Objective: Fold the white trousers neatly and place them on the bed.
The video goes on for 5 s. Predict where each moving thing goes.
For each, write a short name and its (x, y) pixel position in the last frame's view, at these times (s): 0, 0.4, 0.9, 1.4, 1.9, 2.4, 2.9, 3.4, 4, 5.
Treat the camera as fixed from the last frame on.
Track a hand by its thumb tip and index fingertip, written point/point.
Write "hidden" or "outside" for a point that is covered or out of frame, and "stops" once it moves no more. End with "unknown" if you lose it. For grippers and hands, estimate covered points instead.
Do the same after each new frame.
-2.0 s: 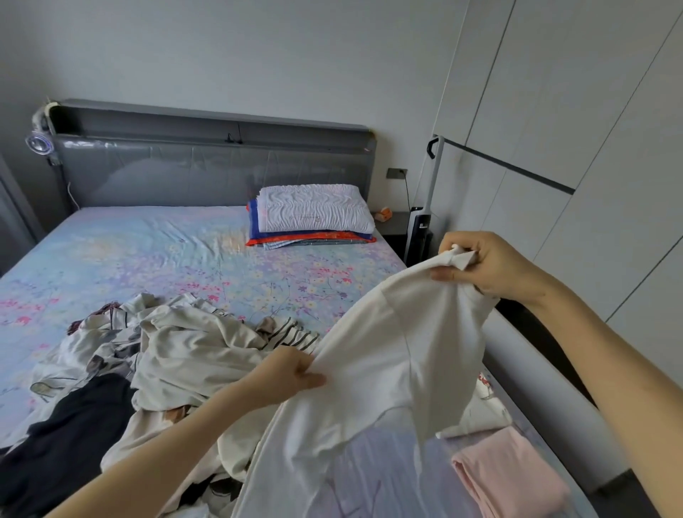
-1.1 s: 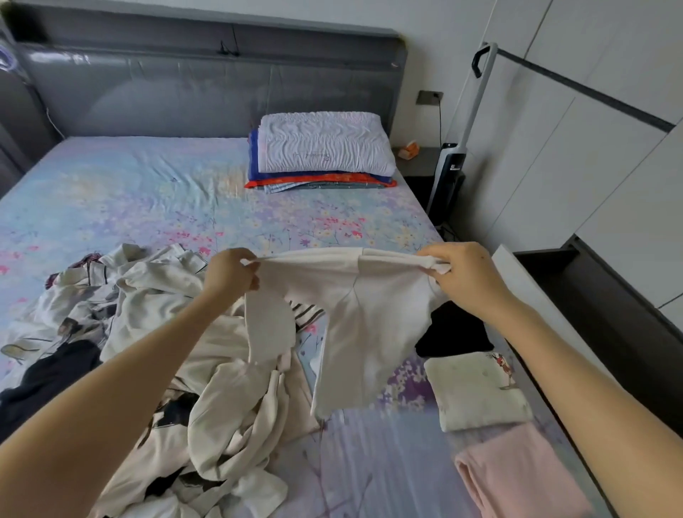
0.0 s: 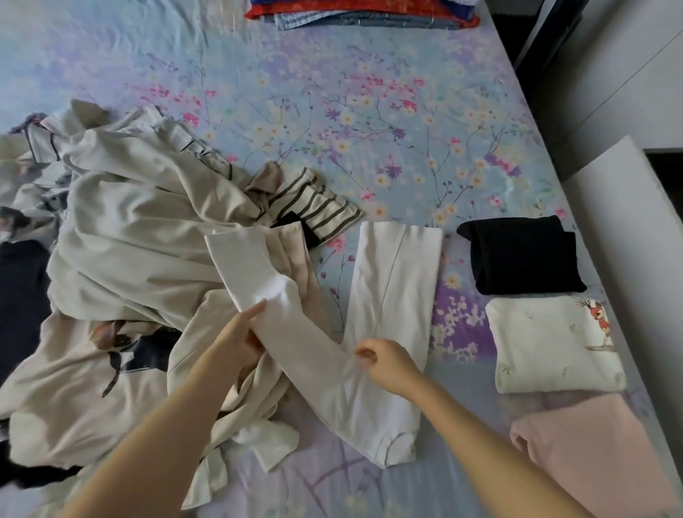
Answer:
white long-sleeved garment: (357, 358) (358, 335) (358, 315) (388, 325) (389, 330) (389, 333) (392, 327) (395, 327) (401, 296) (414, 304)
left hand: (269, 303)/(277, 310) (258, 240)/(264, 248) (347, 189)/(340, 206) (349, 281)/(352, 283) (345, 320)/(341, 324) (355, 323)/(348, 332) (363, 317)/(348, 331) (359, 346)/(366, 328) (392, 335)/(367, 351) (382, 302)/(389, 290)
right hand: (365, 357)/(353, 351) (295, 299)/(292, 278) (328, 242)/(330, 220) (437, 236)/(430, 248) (353, 358)/(361, 365) (379, 376)/(380, 369) (419, 257)/(416, 248) (434, 303)/(425, 287) (418, 356)/(416, 358) (453, 313)/(451, 303)

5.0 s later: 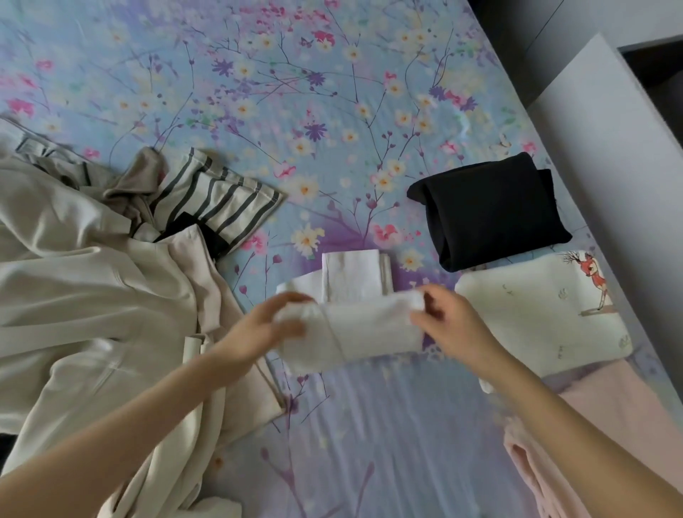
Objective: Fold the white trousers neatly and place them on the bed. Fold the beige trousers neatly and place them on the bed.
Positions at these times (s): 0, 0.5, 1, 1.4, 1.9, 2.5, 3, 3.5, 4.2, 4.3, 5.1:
white long-sleeved garment: (350, 318) (327, 289) (357, 241) (370, 246) stops
plain beige sweatshirt: (91, 310) (91, 310) (91, 310) (91, 310) (121, 289) (151, 203) (226, 143) hidden outside outside (259, 5)
left hand: (303, 326)/(315, 303) (297, 286)/(289, 293) (321, 259)/(314, 263) (100, 403)/(104, 400) outside unknown
right hand: (408, 313)/(402, 301) (370, 278)/(380, 281) (405, 243)/(417, 228) (220, 353)/(227, 336) (66, 408)/(93, 444) unknown

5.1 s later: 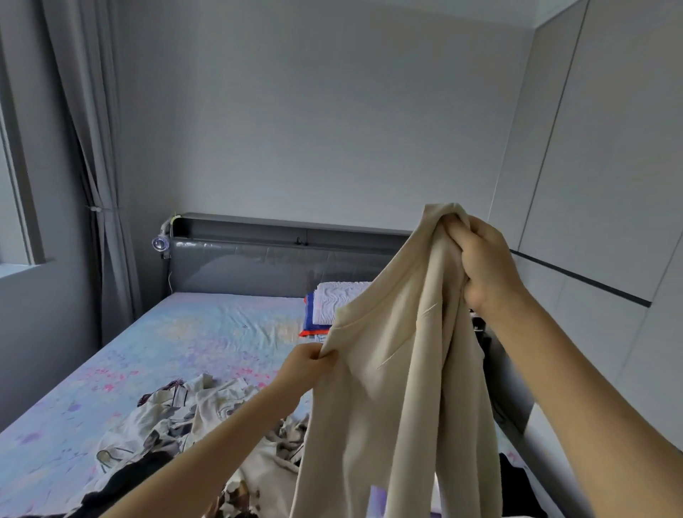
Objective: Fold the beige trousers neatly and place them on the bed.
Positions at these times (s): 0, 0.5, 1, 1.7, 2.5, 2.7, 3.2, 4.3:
plain beige sweatshirt: (400, 379) (375, 397) (336, 413) outside (308, 493) (332, 426) (408, 393) (441, 477)
left hand: (337, 356)/(334, 371) (322, 279)/(316, 311) (282, 300)/(275, 317) (326, 384)/(314, 408) (340, 385)/(330, 367) (320, 322)/(317, 336) (363, 344)/(358, 372) (278, 444)/(267, 443)
right hand: (442, 215)/(432, 225) (458, 303)/(446, 314) (397, 312)/(392, 332) (340, 443)/(324, 432) (318, 385)/(306, 357) (344, 299)/(337, 296) (366, 224)/(383, 219) (469, 374)/(469, 366)

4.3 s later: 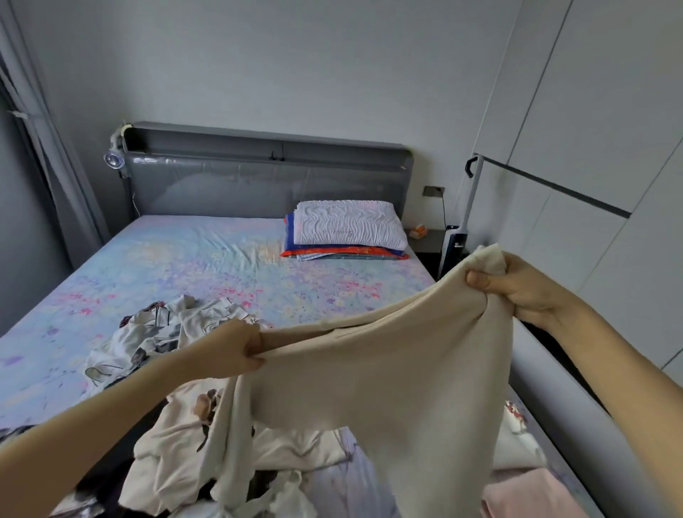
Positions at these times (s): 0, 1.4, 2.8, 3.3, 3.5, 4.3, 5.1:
plain beige sweatshirt: (422, 379) (304, 407) (292, 403) (270, 378) (276, 376) (331, 398) (344, 426)
left hand: (257, 358)/(243, 358) (230, 442)/(235, 443) (262, 359)/(263, 361) (246, 324)/(247, 324) (258, 310)/(259, 322) (307, 379)/(308, 402) (316, 412)/(301, 426)
right hand: (462, 282)/(460, 274) (381, 448)/(374, 451) (263, 353)/(264, 363) (235, 343)/(237, 324) (240, 337)/(239, 334) (366, 320)/(360, 319) (388, 355)/(390, 346)

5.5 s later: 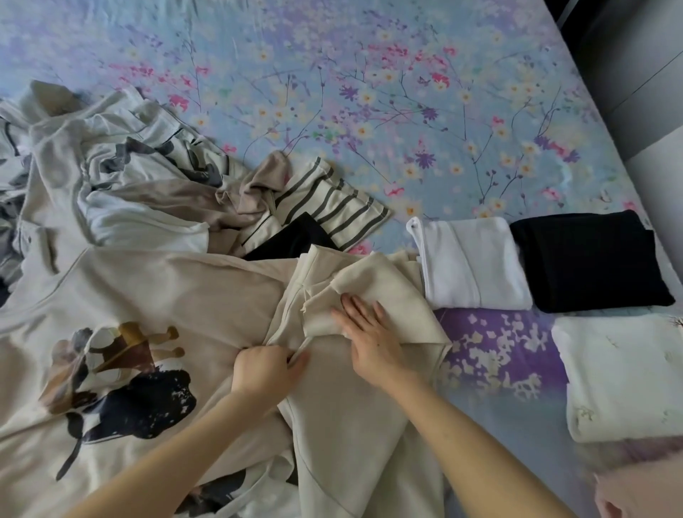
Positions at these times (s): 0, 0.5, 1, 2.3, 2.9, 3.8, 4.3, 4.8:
plain beige sweatshirt: (357, 395) (362, 423) (376, 455) outside (401, 507) (472, 389) (487, 391) (487, 391)
left hand: (308, 343)/(281, 375) (295, 498)/(348, 464) outside outside (354, 504)/(327, 491) (376, 393)/(365, 386) outside/(35, 504) outside
right hand: (354, 340)/(335, 312) outside/(416, 497) outside outside (462, 502)/(468, 486) (505, 407)/(522, 388) (256, 474)/(267, 458) outside

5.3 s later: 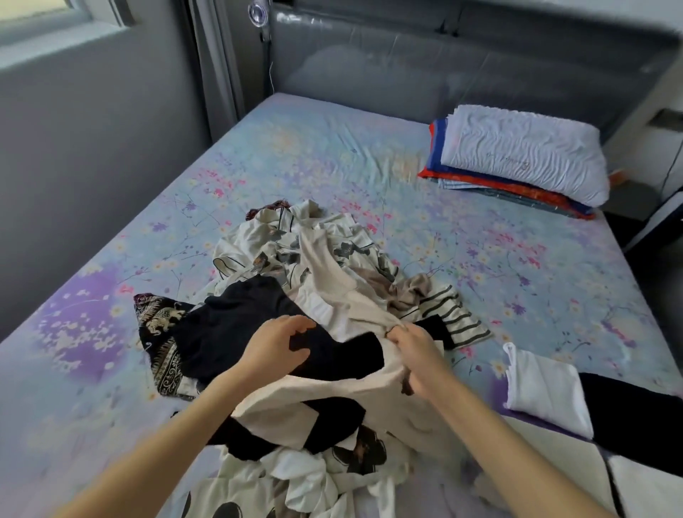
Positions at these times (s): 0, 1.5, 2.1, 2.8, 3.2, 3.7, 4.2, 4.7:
beige top with cartoon print: (374, 385) outside (596, 447) (490, 511) outside outside outside outside

